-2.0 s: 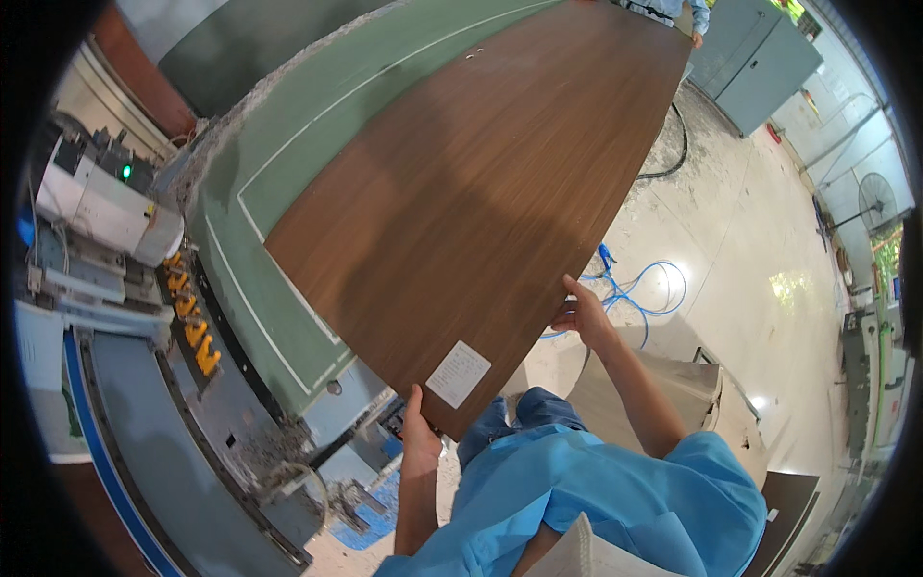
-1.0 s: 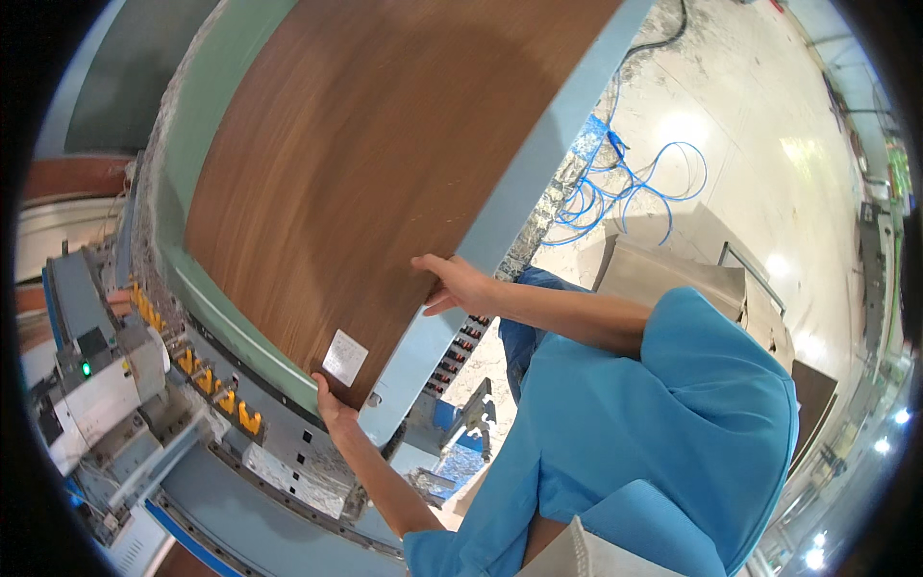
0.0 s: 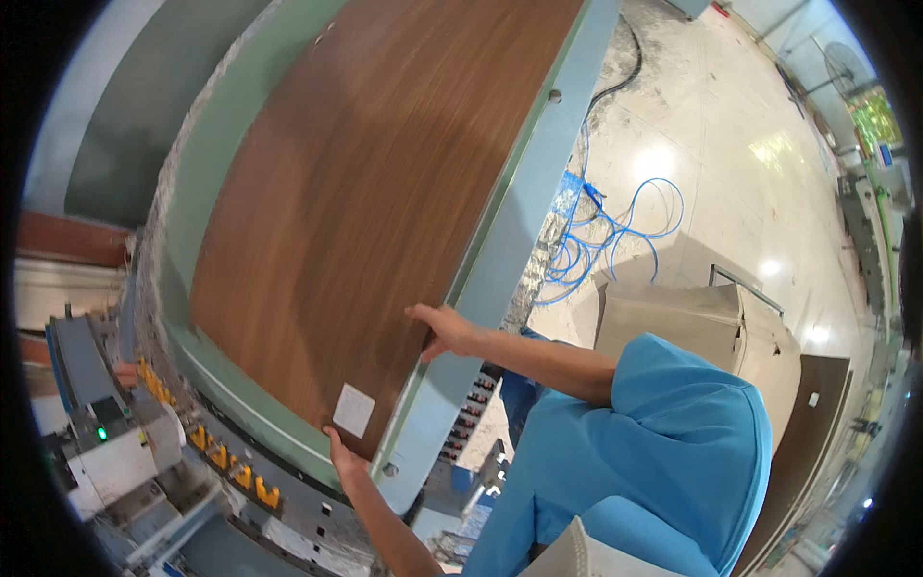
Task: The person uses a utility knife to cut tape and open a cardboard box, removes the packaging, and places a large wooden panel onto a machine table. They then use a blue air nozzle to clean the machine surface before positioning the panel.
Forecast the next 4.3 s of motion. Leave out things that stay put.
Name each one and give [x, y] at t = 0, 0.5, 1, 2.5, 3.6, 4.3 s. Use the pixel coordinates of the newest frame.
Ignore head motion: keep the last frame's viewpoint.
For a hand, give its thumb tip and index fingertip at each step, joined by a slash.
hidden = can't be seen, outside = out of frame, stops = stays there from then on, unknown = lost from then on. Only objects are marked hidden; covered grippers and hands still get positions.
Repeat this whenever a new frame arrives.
large brown wooden panel: [375, 173] [388, 236] [359, 212] [426, 135] [437, 89] [428, 107]
left hand: [322, 426]/[339, 416] [336, 425]/[350, 420] [301, 386]/[293, 384] [204, 201]/[198, 221] [217, 194]/[212, 207] [211, 200]/[204, 217]
right hand: [410, 311]/[409, 319] [421, 301]/[423, 310] [474, 281]/[487, 284] [588, 176]/[582, 191] [568, 173]/[562, 178] [572, 173]/[564, 184]

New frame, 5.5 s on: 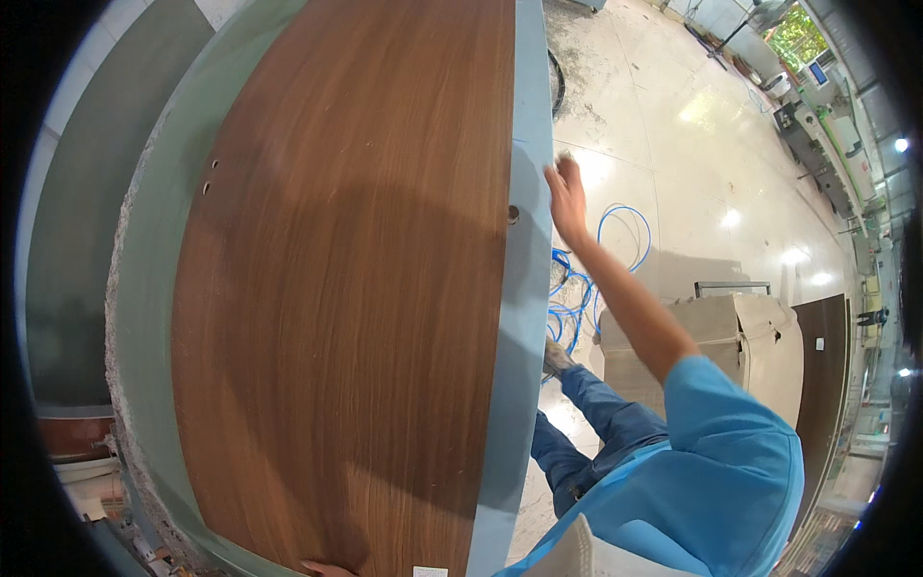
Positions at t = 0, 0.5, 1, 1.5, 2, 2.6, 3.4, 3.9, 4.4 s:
large brown wooden panel: [353, 245] [354, 210] [354, 262] [372, 202] [349, 189] outside stops
left hand: [303, 544]/[305, 560] [318, 505]/[311, 522] [255, 473]/[241, 479] [202, 205]/[190, 223] [187, 208]/[181, 225] [440, 147]/[413, 143] [585, 503]/[594, 489] [586, 513]/[580, 508] [605, 509]/[592, 503]
right hand: [547, 173]/[560, 162] [506, 118]/[517, 111] [530, 110]/[535, 104] [551, 130]/[547, 144] [546, 137]/[545, 153] [542, 138]/[542, 144] [598, 359]/[598, 354] [626, 418]/[623, 417] [641, 426]/[637, 425]

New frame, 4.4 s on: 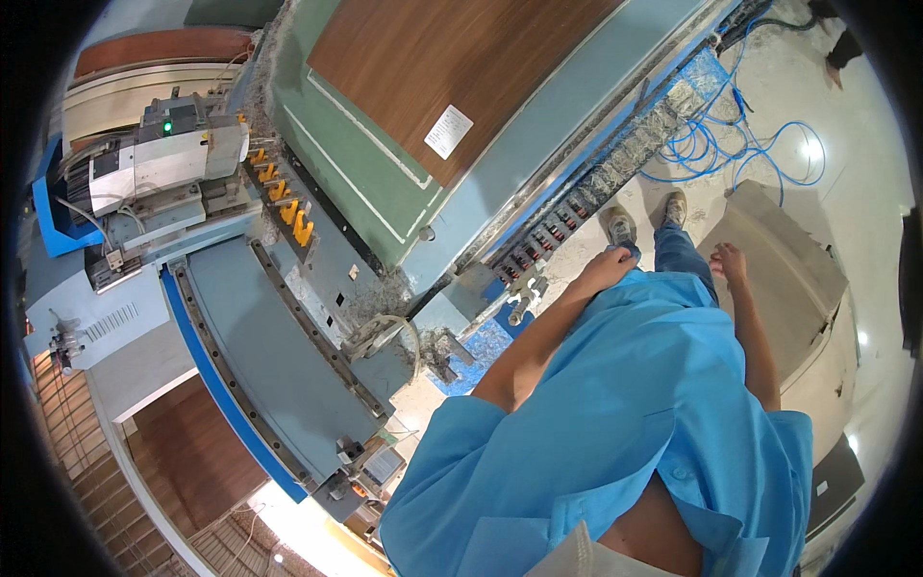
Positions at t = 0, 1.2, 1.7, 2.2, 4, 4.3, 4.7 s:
left hand: [635, 261]/[628, 255] [637, 260]/[630, 253] [643, 255]/[635, 249] [636, 227]/[628, 234] unknown
right hand: [719, 244]/[715, 246] [718, 251]/[713, 251] [723, 253]/[718, 252] [742, 272]/[734, 273] unknown

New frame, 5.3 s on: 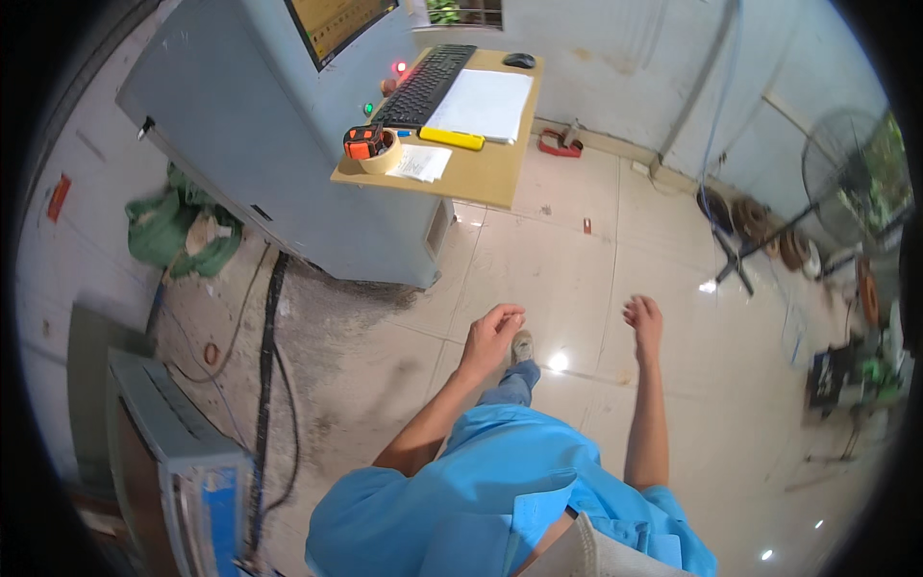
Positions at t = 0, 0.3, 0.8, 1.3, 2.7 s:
left hand: [514, 319]/[518, 314] [509, 192]/[509, 187] [484, 170]/[471, 176] [490, 148]/[479, 150] [704, 367]/[699, 365]
right hand: [635, 306]/[630, 305] [526, 164]/[525, 159] [455, 143]/[438, 135] [339, 131]/[332, 132] [580, 392]/[578, 390]

